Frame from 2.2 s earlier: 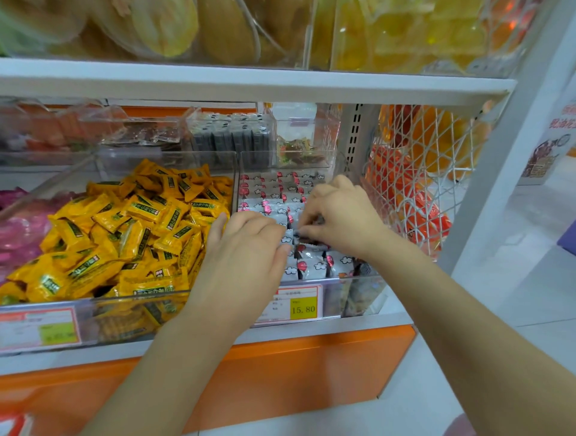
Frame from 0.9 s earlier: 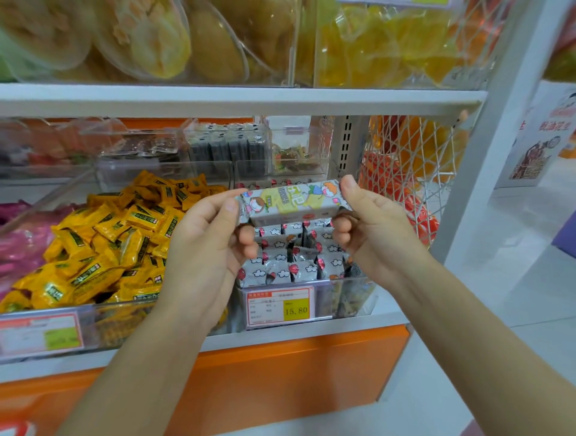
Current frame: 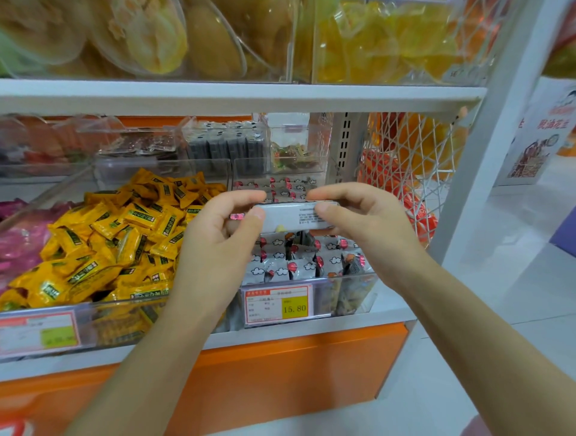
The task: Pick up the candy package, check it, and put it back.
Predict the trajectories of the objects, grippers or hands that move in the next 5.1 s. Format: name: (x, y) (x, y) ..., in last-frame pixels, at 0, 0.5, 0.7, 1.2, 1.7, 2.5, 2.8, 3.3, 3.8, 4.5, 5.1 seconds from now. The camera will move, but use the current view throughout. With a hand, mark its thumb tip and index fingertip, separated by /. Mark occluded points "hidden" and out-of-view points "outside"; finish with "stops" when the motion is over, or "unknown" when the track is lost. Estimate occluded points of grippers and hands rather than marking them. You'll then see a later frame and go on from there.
white cartoon candy bar: (288, 217) (289, 226) (289, 227) (287, 231) (286, 216) (302, 229) (298, 247) (291, 238) (291, 238) hidden hidden
white cartoon candy bar: hidden hidden hidden hidden hidden hidden hidden (291, 224) (316, 187) (282, 203) (291, 207)
left hand: (259, 206)/(270, 187) (273, 213)/(276, 211) (269, 207)/(273, 219) (260, 207)/(265, 227) (246, 197)/(252, 229) (290, 247)/(281, 230) (290, 247)/(280, 230) (284, 241)/(280, 226) (268, 221)/(266, 197) (217, 191)/(244, 193) (239, 202)/(253, 186)
right hand: (316, 204)/(309, 194) (309, 201)/(313, 213) (309, 201)/(311, 213) (307, 206)/(307, 217) (324, 217)/(309, 189) (286, 227)/(298, 208) (285, 228)/(294, 239) (279, 216)/(285, 213) (355, 160)/(354, 169) (329, 202)/(325, 203) (338, 200)/(328, 179)

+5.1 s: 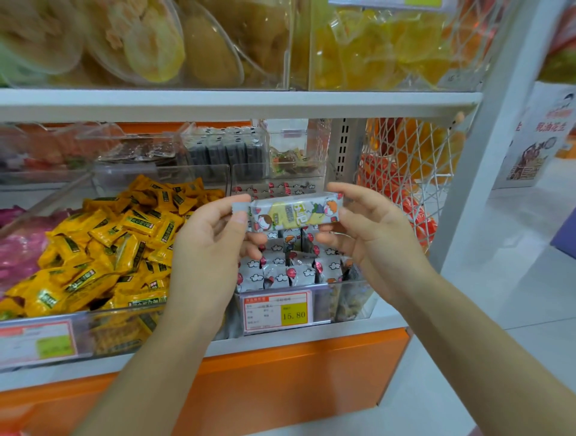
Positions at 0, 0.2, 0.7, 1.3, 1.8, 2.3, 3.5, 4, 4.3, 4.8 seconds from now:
white cartoon candy bar: (290, 213) (289, 218) (290, 226) (291, 237) (297, 211) (336, 187) (290, 235) (286, 231) (286, 231) hidden
white cartoon candy bar: hidden hidden hidden hidden hidden hidden hidden (287, 221) (291, 197) (305, 206)
left hand: (237, 209)/(251, 193) (243, 208)/(261, 192) (259, 218)/(261, 188) (262, 217)/(264, 232) (252, 201)/(276, 206) (300, 228)/(293, 223) (269, 229)/(271, 223) (271, 226)/(272, 219) (262, 221)/(265, 209) (262, 203)/(267, 185)
right hand: (337, 205)/(326, 185) (330, 201)/(322, 196) (317, 214)/(312, 208) (312, 213)/(312, 228) (315, 219)/(311, 187) (342, 182)/(360, 167) (303, 225)/(278, 228) (283, 210)/(282, 212) (296, 174)/(295, 174) (342, 185)/(342, 191)

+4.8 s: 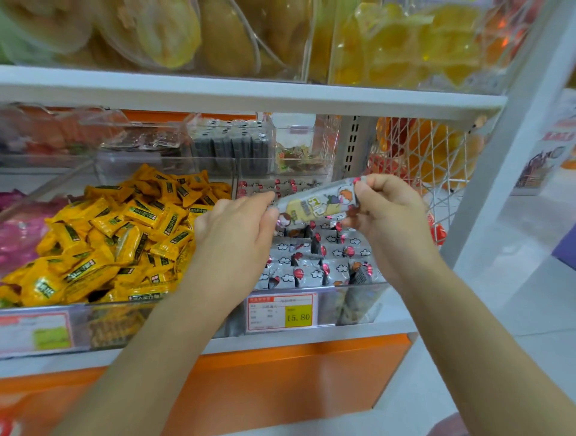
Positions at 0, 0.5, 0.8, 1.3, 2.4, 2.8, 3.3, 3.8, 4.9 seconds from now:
white cartoon candy bar: (315, 205) (295, 191) (309, 192) (327, 201) (317, 221) (305, 227) (306, 201) (349, 191) (297, 220)
left hand: (272, 200)/(276, 181) (232, 170)/(258, 186) (251, 172)/(269, 201) (296, 207)/(304, 188) (294, 219)/(304, 194) (284, 201)/(276, 220) (261, 181)/(280, 185) (312, 230)/(300, 214) (286, 230)/(279, 210)
right hand: (354, 185)/(355, 191) (338, 203)/(336, 195) (349, 197)/(347, 193) (366, 198)/(363, 187) (342, 198)/(346, 211) (327, 205)/(331, 216) (334, 208)/(330, 176) (362, 180)/(377, 175) (308, 198)/(287, 208)

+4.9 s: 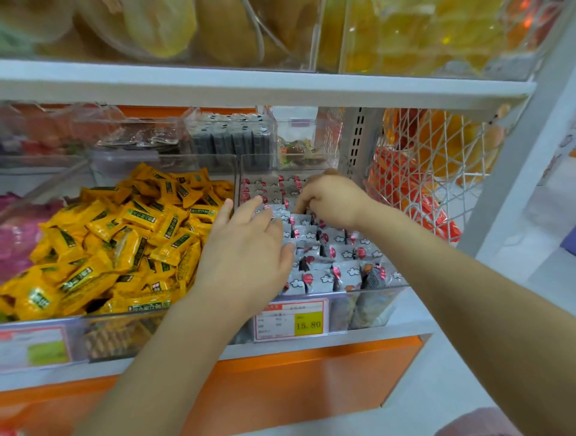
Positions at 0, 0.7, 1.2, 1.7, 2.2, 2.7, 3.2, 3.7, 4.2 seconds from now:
white cartoon candy bar: hidden (308, 181) (327, 211) (308, 197) (317, 213) (317, 212) (312, 223) (314, 235) (314, 236)
left hand: (293, 232)/(285, 210) (293, 230)/(286, 214) (282, 209)/(284, 189) (245, 179)/(277, 208) (279, 218)/(292, 194) (272, 207)/(292, 174) (286, 218)/(292, 190) (302, 219)/(297, 227) (290, 210)/(278, 236)
right hand: (314, 196)/(292, 207) (324, 155)/(326, 158) (371, 200)/(371, 207) (354, 200)/(349, 192) (369, 193)/(354, 186) (354, 215)/(347, 185) (338, 211)/(337, 208) (339, 210)/(340, 221) (336, 209)/(337, 223)

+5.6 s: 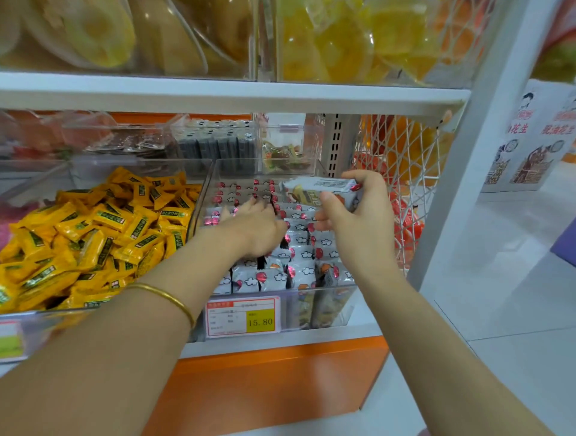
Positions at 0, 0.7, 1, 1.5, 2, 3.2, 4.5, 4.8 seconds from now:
white cartoon candy bar: (320, 191) (271, 193) (265, 202) hidden hidden hidden hidden hidden
left hand: (276, 216)/(268, 207) (275, 237)/(275, 226) (274, 232)/(270, 221) (254, 222)/(241, 205) (252, 226)/(240, 216) (246, 218)/(242, 217) (226, 190)/(238, 166) (237, 200)/(255, 171)
right hand: (326, 189)/(341, 172) (261, 192)/(267, 167) (264, 204)/(261, 191) (281, 192)/(262, 191) (260, 192)/(265, 191) (295, 174)/(296, 179) (315, 195)/(306, 177) (317, 193)/(314, 178)

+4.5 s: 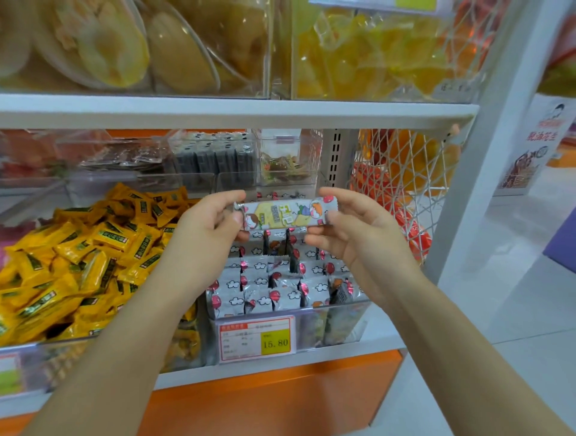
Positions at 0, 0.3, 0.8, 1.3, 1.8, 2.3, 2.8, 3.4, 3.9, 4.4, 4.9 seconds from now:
white cartoon candy bar: (285, 213) (290, 213) (292, 225) (294, 233) (298, 223) (297, 216) (339, 195) (333, 189) (273, 198) hidden hidden
left hand: (235, 207)/(247, 182) (247, 217)/(264, 187) (268, 212)/(270, 187) (274, 208)/(266, 232) (291, 218)/(284, 188) (282, 212)/(270, 204) (279, 225)/(268, 209) (286, 220)/(272, 216) (280, 227)/(277, 237) (280, 239)/(271, 217) (280, 236)/(271, 216)
right hand: (326, 210)/(317, 192) (328, 208)/(324, 193) (318, 210)/(315, 207) (316, 207)/(317, 222) (326, 200)/(324, 221) (318, 213)/(309, 204) (346, 192)/(347, 183) (333, 180)/(341, 175) (264, 200)/(266, 181) (268, 189)/(256, 193) (259, 180)/(263, 188)

